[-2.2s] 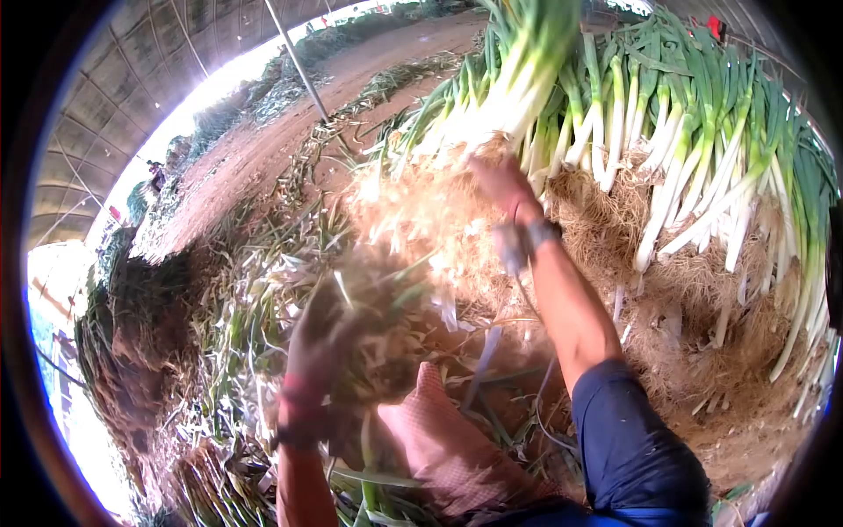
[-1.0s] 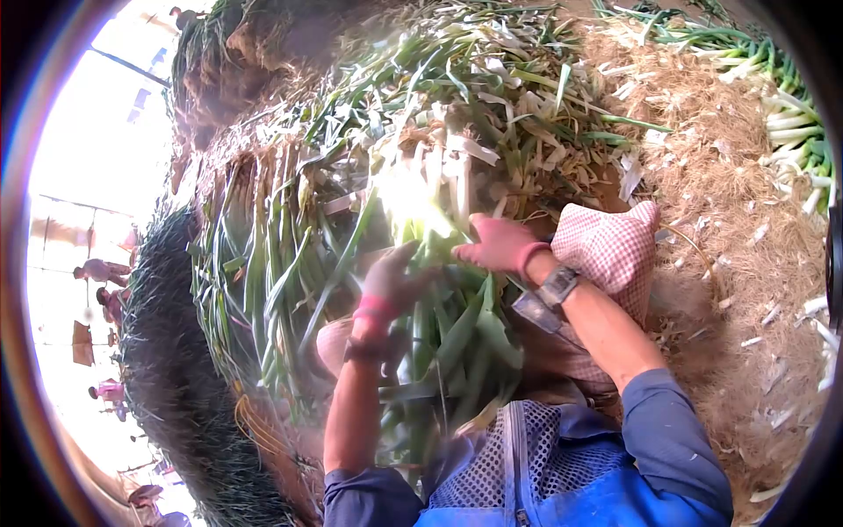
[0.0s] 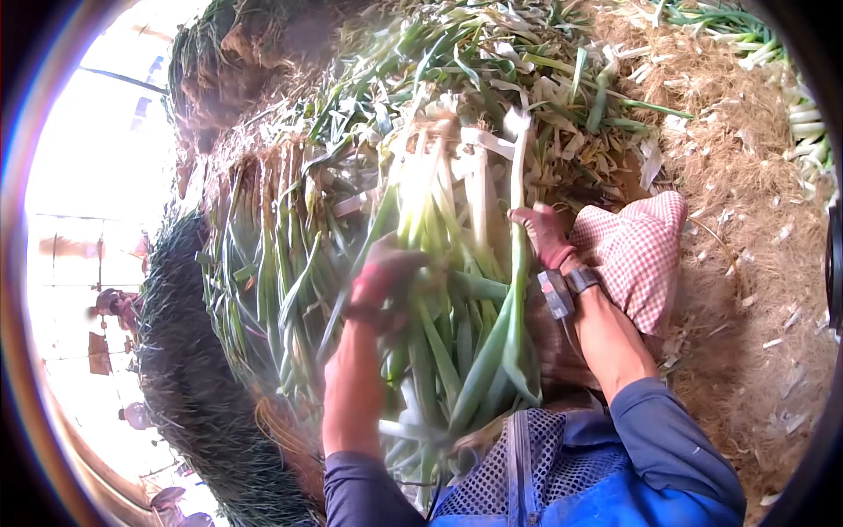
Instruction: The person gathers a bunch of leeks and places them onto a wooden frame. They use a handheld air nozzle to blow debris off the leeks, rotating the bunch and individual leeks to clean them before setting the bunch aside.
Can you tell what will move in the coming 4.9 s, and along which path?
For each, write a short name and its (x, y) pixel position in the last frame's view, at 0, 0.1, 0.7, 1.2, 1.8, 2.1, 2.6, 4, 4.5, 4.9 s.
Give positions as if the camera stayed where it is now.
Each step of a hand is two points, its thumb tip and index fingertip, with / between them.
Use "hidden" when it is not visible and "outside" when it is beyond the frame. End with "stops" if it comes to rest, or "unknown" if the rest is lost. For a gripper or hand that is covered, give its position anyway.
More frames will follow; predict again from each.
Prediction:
bunch of leeks: (441, 263) (438, 268) (442, 261) (394, 274) (371, 296) (354, 293) (366, 305) (391, 292) (406, 290) (408, 289)
long green leek leaf: hidden hidden hidden hidden hidden hidden (352, 217) (414, 135) (341, 127) hidden
left hand: (423, 251)/(419, 242) (403, 253)/(401, 246) (422, 244)/(425, 243) (354, 270)/(359, 261) (341, 286)/(345, 278) (340, 278)/(347, 271) (348, 278)/(357, 273) (376, 277)/(381, 269) (389, 274)/(392, 268) (384, 276)/(387, 269)
right hand: (509, 210)/(510, 212) (509, 197)/(505, 194) (463, 220)/(492, 202) (470, 223)/(481, 225) (411, 233)/(429, 226) (396, 207)/(402, 206) (365, 309)/(372, 297) (436, 155)/(438, 159) (404, 58)/(382, 63) (423, 217)/(448, 208)

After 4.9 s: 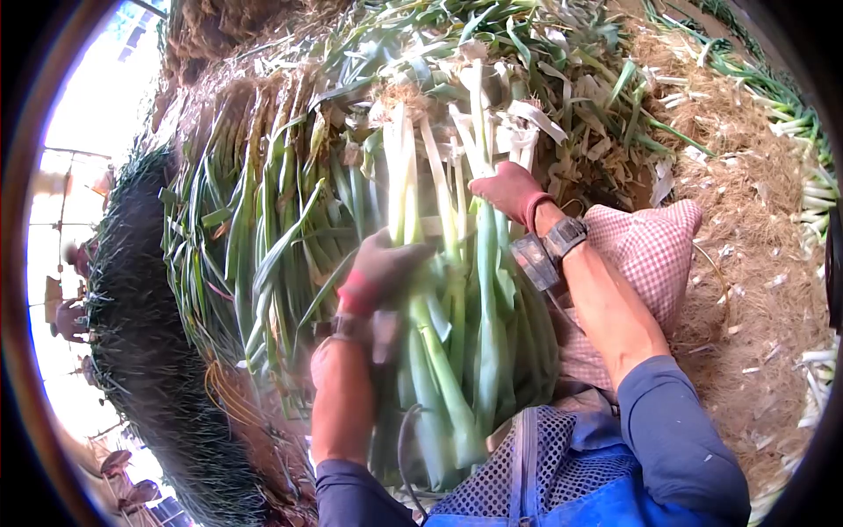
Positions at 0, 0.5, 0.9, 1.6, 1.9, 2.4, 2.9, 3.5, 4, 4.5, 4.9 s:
bunch of leeks: (441, 263) (468, 264) (467, 256) (476, 243) (484, 245) (479, 251) (466, 237) (365, 330) outside (329, 407) (329, 409)
left hand: (423, 244)/(422, 237) (454, 261)/(452, 240) (464, 233)/(455, 228) (451, 207)/(461, 212) (456, 215)/(464, 217) (450, 224)/(460, 223) (443, 233)/(454, 222) (337, 395)/(347, 317) unknown
right hand: (471, 184)/(494, 180) (476, 270)/(496, 282) (512, 195)/(521, 198) (509, 201)/(511, 218) (508, 199)/(501, 208) (505, 208)/(491, 207) (505, 190)/(478, 193) (365, 345)/(367, 284) unknown

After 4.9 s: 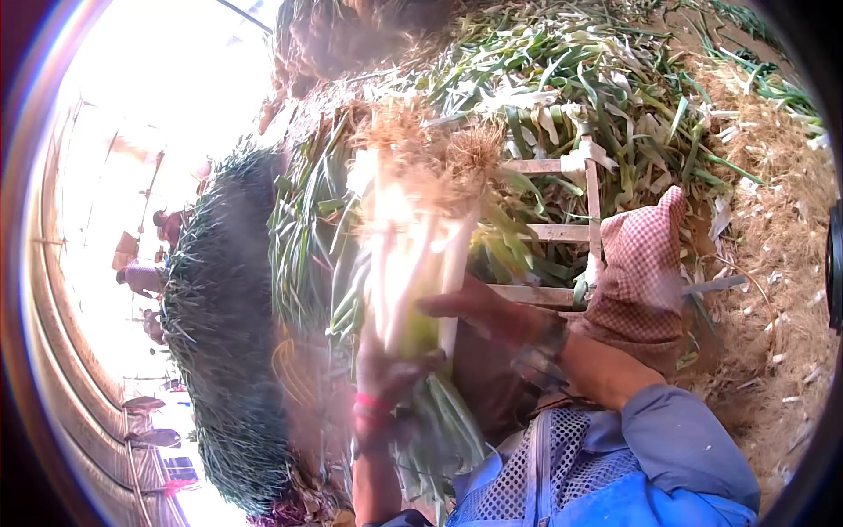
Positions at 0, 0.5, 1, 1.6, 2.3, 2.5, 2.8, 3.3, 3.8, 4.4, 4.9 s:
bunch of leeks: (408, 310) (413, 304) (410, 307) (419, 302) (408, 303) (412, 305) (414, 293) (418, 302) (416, 296) (445, 309) (452, 308)
left hand: (435, 350)/(394, 302) (443, 342)/(388, 302) (435, 340)/(384, 303) (446, 334)/(392, 293) (435, 333)/(405, 300) (439, 335)/(411, 300) (441, 329)/(417, 287) (439, 344)/(424, 307) (436, 325)/(419, 302) (461, 338)/(432, 291) (472, 340)/(431, 286)
right hand: (419, 304)/(401, 270) (419, 307)/(408, 291) (484, 243)/(499, 172) (537, 68)/(541, 81) (489, 255)/(471, 243) (481, 251)/(467, 235) (523, 191)/(510, 177) (493, 262)/(474, 247) (470, 247)/(461, 231) (495, 266)/(488, 258) (559, 93)/(568, 72)

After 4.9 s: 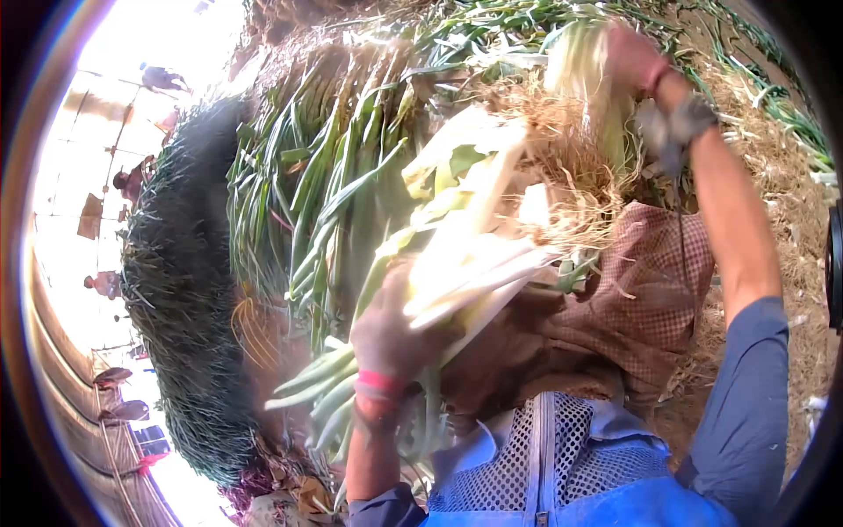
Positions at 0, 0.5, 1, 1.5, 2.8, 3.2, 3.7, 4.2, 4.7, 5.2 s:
bunch of leeks: (435, 290) (447, 321) (439, 322) (431, 336) (454, 320) (452, 316) (449, 323) (421, 312) (439, 314) (432, 302)
left hand: (456, 328)/(411, 262) (465, 312)/(455, 280) (450, 332)/(446, 302) (451, 333)/(444, 297) (454, 330)/(446, 301) (457, 341)/(438, 307) (456, 342)/(418, 304) (430, 357)/(390, 314) (447, 353)/(408, 296) (454, 395)/(413, 335)
right hand: (585, 56)/(595, 36) (478, 261)/(486, 198) outside (461, 255)/(480, 229) (530, 151)/(568, 142) (592, 63)/(600, 79) (641, 62)/(649, 66) (578, 175)/(571, 152) (437, 292)/(404, 265) (434, 269)/(456, 223)

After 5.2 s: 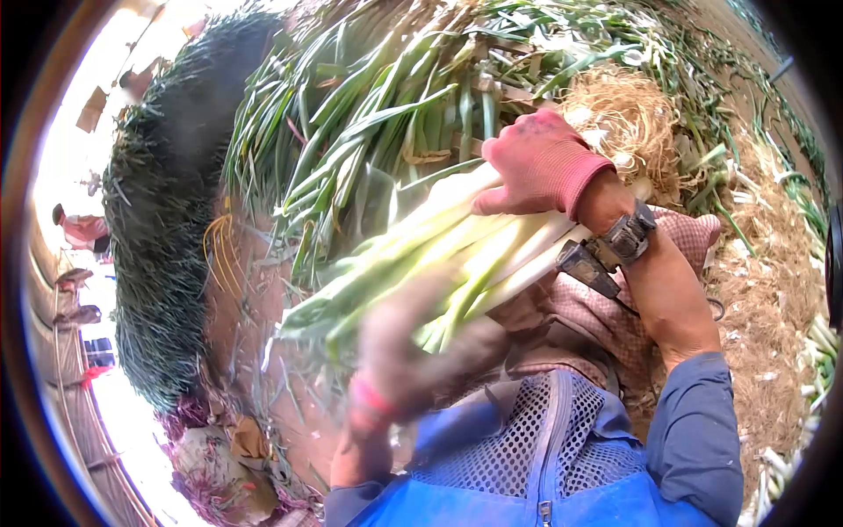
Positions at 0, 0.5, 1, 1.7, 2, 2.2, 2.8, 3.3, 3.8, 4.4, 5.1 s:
bunch of leeks: (468, 237) (441, 255) (416, 271) (268, 274) (275, 296) (173, 344) (351, 236) (403, 218) (424, 220) (421, 224) (420, 227)
left hand: (494, 336)/(460, 257) (548, 281)/(573, 272) (478, 292)/(520, 252) (382, 291)/(398, 223) (325, 319)/(349, 240) (216, 419)/(179, 370) (460, 201)/(503, 205) (500, 184)/(518, 187) (443, 271)/(432, 252) (393, 332)/(377, 323) (334, 393)/(325, 387)
right hand: (483, 201)/(514, 165) (486, 200)/(530, 173) (440, 231)/(496, 197) (314, 207)/(416, 150) (273, 227)/(360, 138) (83, 233)/(130, 118) (515, 175)/(508, 198) (571, 249)/(529, 179) (565, 256)/(529, 183) stops

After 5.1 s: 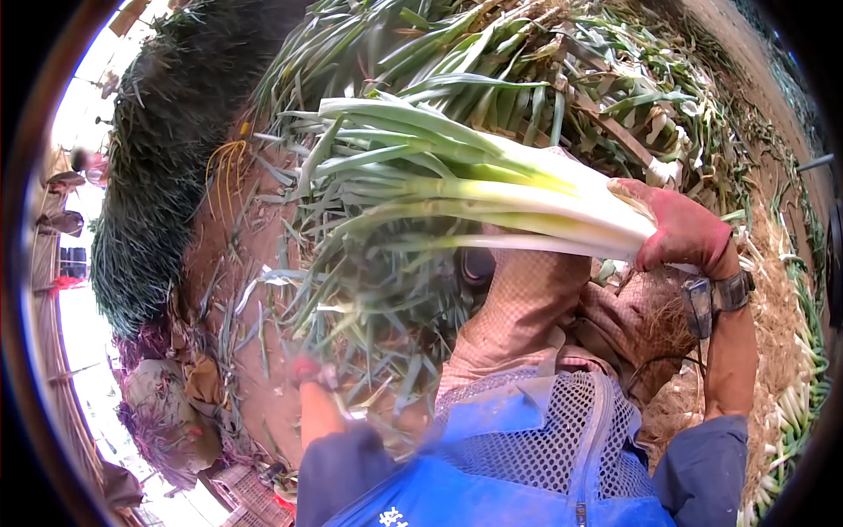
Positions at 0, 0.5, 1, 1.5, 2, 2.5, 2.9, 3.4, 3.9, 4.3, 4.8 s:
bunch of leeks: (501, 195) (497, 192) (496, 194) (500, 196) (499, 198) (491, 212) (483, 206) (512, 207) (567, 199) (565, 202) (745, 237)
left hand: (316, 352)/(306, 344) (476, 214)/(454, 208) (337, 298)/(337, 303) (451, 252)/(456, 246) (398, 284)/(398, 285) (314, 388)/(313, 388) (292, 354)/(296, 352) (593, 278)/(609, 295) (563, 252)/(578, 241) (590, 237)/(589, 229) (766, 190)/(743, 168)
right hand: (644, 265)/(618, 188) (643, 265)/(615, 187) (643, 266)/(614, 187) (644, 267)/(615, 188) (643, 269)/(614, 189) (646, 273)/(613, 191) (647, 272)/(613, 191) (641, 271)/(626, 177) (639, 284)/(618, 203) (612, 262)/(584, 214) (729, 283)/(729, 182)

